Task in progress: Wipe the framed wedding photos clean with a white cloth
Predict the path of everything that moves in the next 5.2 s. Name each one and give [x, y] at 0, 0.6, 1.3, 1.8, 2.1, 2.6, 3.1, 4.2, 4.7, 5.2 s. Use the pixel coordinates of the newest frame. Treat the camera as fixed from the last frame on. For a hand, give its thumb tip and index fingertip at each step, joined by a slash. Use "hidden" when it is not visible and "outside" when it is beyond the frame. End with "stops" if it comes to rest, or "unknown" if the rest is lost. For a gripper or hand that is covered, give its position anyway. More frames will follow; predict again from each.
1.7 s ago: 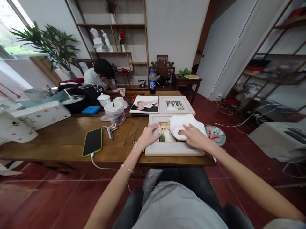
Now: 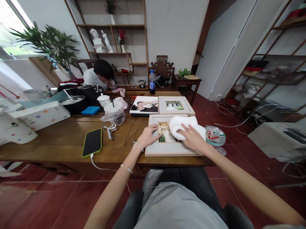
white cloth: [185, 127] [185, 132] [184, 118] [184, 135] [185, 145] [181, 115] [183, 147] [184, 145] [183, 123] [177, 128]
left hand: [161, 135]/[161, 128] [161, 135]/[161, 128] [161, 135]/[161, 128] [156, 130]/[160, 126] stops
right hand: [186, 139]/[176, 132] [190, 144]/[175, 142] [183, 128]/[175, 121] [191, 149]/[175, 147] [193, 162]/[174, 155] [177, 124]/[169, 119] [192, 163]/[172, 160] [188, 160]/[173, 157] [183, 132]/[173, 125] [180, 138]/[167, 137]

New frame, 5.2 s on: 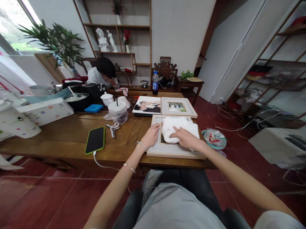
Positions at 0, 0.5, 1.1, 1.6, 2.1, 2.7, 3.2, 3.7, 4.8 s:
white cloth: [179, 130] [182, 144] [179, 119] [177, 155] [179, 126] [176, 141] [187, 123] [175, 143] [171, 106]
right hand: [183, 139]/[169, 137] [191, 159]/[173, 151] [178, 128]/[167, 124] [189, 168]/[167, 167] [184, 131]/[172, 125] [181, 149]/[169, 151] [185, 139]/[170, 130] [170, 156]/[161, 150] [175, 117]/[167, 115]

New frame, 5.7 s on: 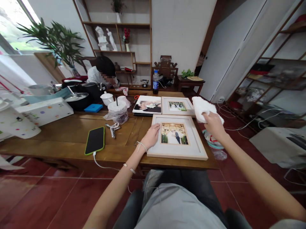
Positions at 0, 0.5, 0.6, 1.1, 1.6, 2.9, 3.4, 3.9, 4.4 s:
white cloth: [205, 110] [191, 124] [191, 129] [189, 145] [186, 117] [187, 122] [188, 145] [187, 116] [185, 147]
right hand: [207, 121]/[199, 115] [193, 132]/[183, 130] [194, 139]/[183, 137] [201, 159]/[184, 152] [189, 126]/[179, 121] [189, 132]/[178, 129] [195, 159]/[178, 151] [187, 124]/[178, 119] [191, 161]/[175, 154]

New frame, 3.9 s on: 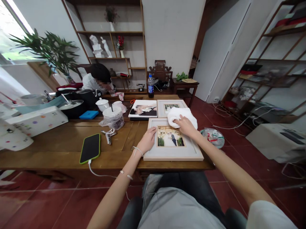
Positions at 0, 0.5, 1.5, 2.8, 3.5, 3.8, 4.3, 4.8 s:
white cloth: [182, 118] [180, 148] [178, 144] [176, 154] [172, 126] [175, 150] [172, 151] [166, 137]
right hand: [182, 125]/[174, 121] [187, 162]/[171, 157] [184, 155]/[168, 152] [180, 167]/[164, 165] [170, 136]/[160, 132] [179, 161]/[165, 163] [180, 160]/[162, 157] [163, 149]/[154, 147]

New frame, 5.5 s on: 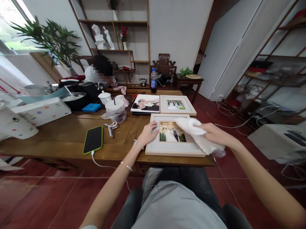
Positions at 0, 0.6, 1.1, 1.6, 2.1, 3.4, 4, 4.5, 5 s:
white cloth: [197, 133] [163, 115] [185, 118] [211, 102] [185, 118] [187, 123] [186, 131] [183, 116] [186, 145]
right hand: [205, 133]/[194, 133] [169, 119]/[159, 117] [185, 124]/[179, 124] [210, 113]/[204, 107] [186, 126]/[177, 122] [189, 133]/[178, 129] [191, 144]/[177, 138] [183, 126]/[172, 122] [197, 159]/[177, 154]

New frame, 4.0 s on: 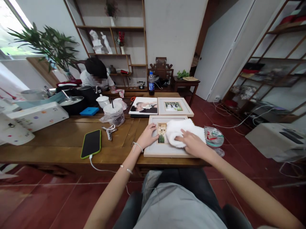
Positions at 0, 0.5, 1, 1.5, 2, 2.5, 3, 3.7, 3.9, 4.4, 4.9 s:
white cloth: [184, 132] [180, 118] [184, 146] [180, 114] [182, 144] [178, 118] [179, 138] [173, 115] [173, 119] [177, 151] [174, 117]
right hand: [189, 145]/[175, 139] [181, 128]/[170, 124] [195, 159]/[175, 155] [180, 124]/[171, 117] [191, 159]/[171, 152] [180, 130]/[168, 124] [184, 152]/[167, 146] [175, 124]/[163, 119] [173, 128]/[161, 124] [183, 167]/[162, 161] [174, 126]/[163, 121]

